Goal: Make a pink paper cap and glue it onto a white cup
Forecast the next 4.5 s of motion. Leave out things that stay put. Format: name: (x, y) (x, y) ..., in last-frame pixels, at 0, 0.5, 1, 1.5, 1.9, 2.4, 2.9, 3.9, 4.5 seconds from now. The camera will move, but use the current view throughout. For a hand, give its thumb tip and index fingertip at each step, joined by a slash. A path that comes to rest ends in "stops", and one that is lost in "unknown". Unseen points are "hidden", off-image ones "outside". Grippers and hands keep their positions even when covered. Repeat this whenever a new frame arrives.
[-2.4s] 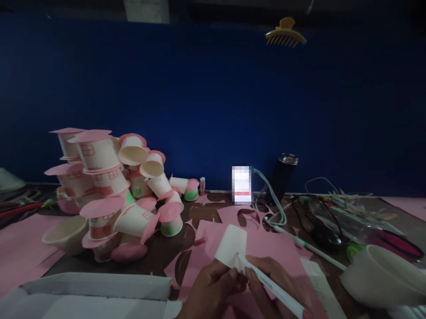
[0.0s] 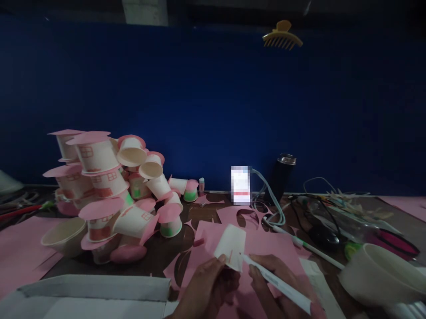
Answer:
right hand: (256, 270)/(255, 267) (253, 274)/(247, 265) stops

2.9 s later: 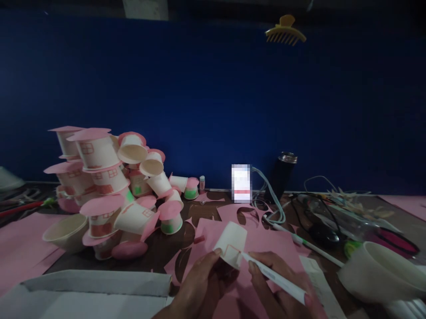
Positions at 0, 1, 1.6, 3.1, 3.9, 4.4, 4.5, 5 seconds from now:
left hand: (221, 249)/(229, 250) (230, 257)/(232, 253) (229, 256)/(232, 254) (222, 253)/(226, 252) stops

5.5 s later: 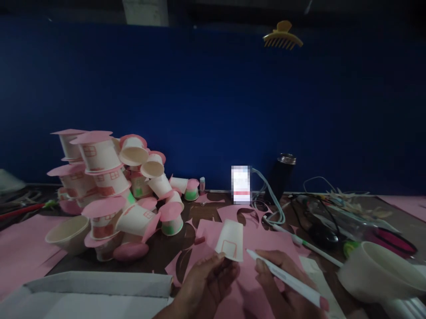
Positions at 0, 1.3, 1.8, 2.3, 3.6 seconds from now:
white marker with pink tip: (286, 278) (267, 276) (268, 273) (264, 276) (265, 272)
left hand: (223, 254)/(228, 255) (227, 257)/(230, 260) (228, 257)/(232, 260) (229, 258)/(231, 262) (232, 259)/(234, 264)
right hand: (261, 265)/(255, 257) (250, 270)/(245, 267) (250, 267)/(244, 264) (248, 269)/(242, 268) (247, 267)/(241, 263)

